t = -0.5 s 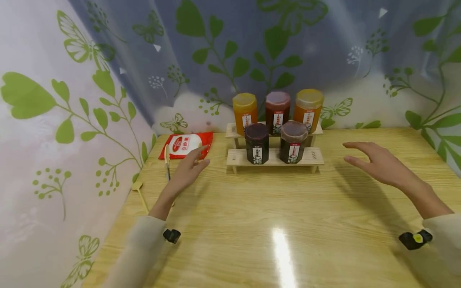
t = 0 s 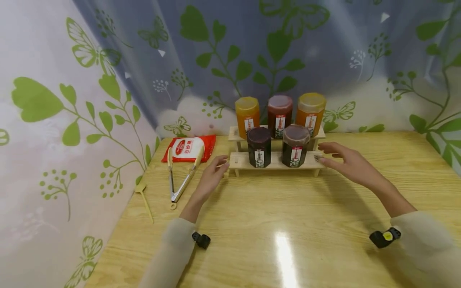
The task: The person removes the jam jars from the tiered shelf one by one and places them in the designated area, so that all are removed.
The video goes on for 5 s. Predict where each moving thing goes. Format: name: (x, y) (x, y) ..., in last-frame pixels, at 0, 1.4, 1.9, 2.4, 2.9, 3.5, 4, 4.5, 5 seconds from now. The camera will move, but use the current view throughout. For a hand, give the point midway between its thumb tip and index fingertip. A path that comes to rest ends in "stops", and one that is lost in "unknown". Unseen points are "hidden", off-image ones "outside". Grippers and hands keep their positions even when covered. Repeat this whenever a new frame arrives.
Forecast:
dark jam jar with pale lid: (295, 146) (297, 146) (310, 150) (335, 149) (357, 145) (383, 138) (397, 138) (399, 141) (400, 141)
left hand: (228, 158) (242, 156) stops
right hand: (315, 151) (293, 145) (305, 149) (328, 147) (350, 142) (374, 134) (390, 132) (392, 134) (393, 134)

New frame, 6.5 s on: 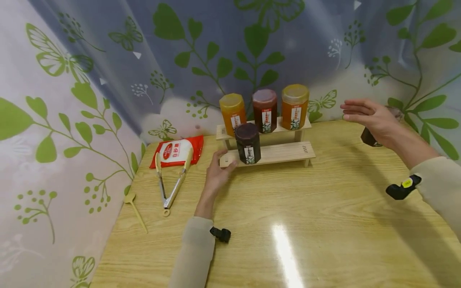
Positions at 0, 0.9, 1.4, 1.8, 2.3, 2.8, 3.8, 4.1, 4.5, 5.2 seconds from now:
dark purple jam jar: (248, 143) (248, 143) (248, 143) (248, 143) (248, 143) (248, 144) (255, 146) (258, 147) (268, 148) (289, 148)
right hand: (339, 111) (307, 134) (286, 141) (269, 142) (254, 145) (248, 144) (252, 146) (255, 146) (264, 147) (283, 146)

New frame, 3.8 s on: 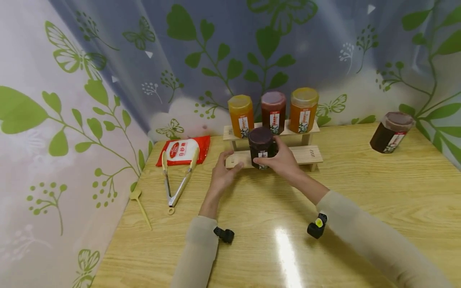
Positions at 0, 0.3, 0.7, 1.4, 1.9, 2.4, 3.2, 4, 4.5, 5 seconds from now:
dark purple jam jar: (261, 148) (265, 149) (275, 150) (297, 151) (317, 147) (341, 139) (358, 131) stops
right hand: (259, 147) (262, 148) (270, 149) (290, 149) (309, 145) (330, 137) (350, 128) (348, 130) (346, 131) (348, 117)

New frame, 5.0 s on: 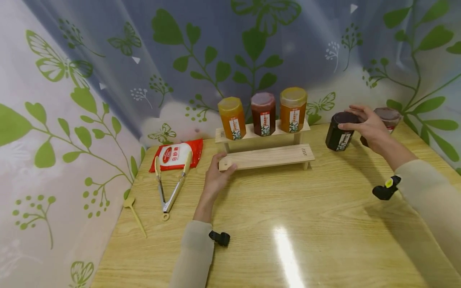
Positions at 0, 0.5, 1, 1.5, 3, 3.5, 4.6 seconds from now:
orange jam jar: (293, 110) (293, 110) (293, 110) (293, 110) (303, 116) (311, 119) (350, 145)
right hand: (338, 114) (327, 101) (305, 103) (289, 107) (295, 115) (303, 119) (342, 140)

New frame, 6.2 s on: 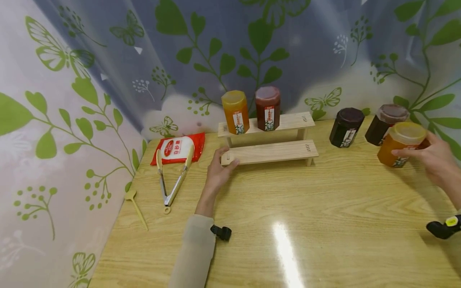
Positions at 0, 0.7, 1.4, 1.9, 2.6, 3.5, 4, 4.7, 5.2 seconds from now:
red jam jar: (268, 109) (268, 109) (268, 109) (268, 109) (268, 109) (268, 109) (270, 109) (283, 116) (299, 120)
right hand: (388, 139) (397, 127) (390, 106) (339, 106) (291, 114) (263, 113) (265, 115) (277, 120) (292, 123)

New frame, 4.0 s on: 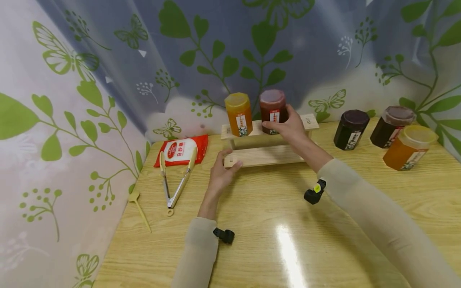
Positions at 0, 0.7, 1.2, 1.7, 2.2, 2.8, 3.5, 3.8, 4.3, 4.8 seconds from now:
red jam jar: (274, 111) (287, 118) (303, 122) (326, 132) (351, 142) (361, 151) stops
right hand: (269, 116) (281, 122) (296, 125) (319, 131) (342, 140) (352, 149) (354, 148) (361, 145) (370, 128) (345, 111)

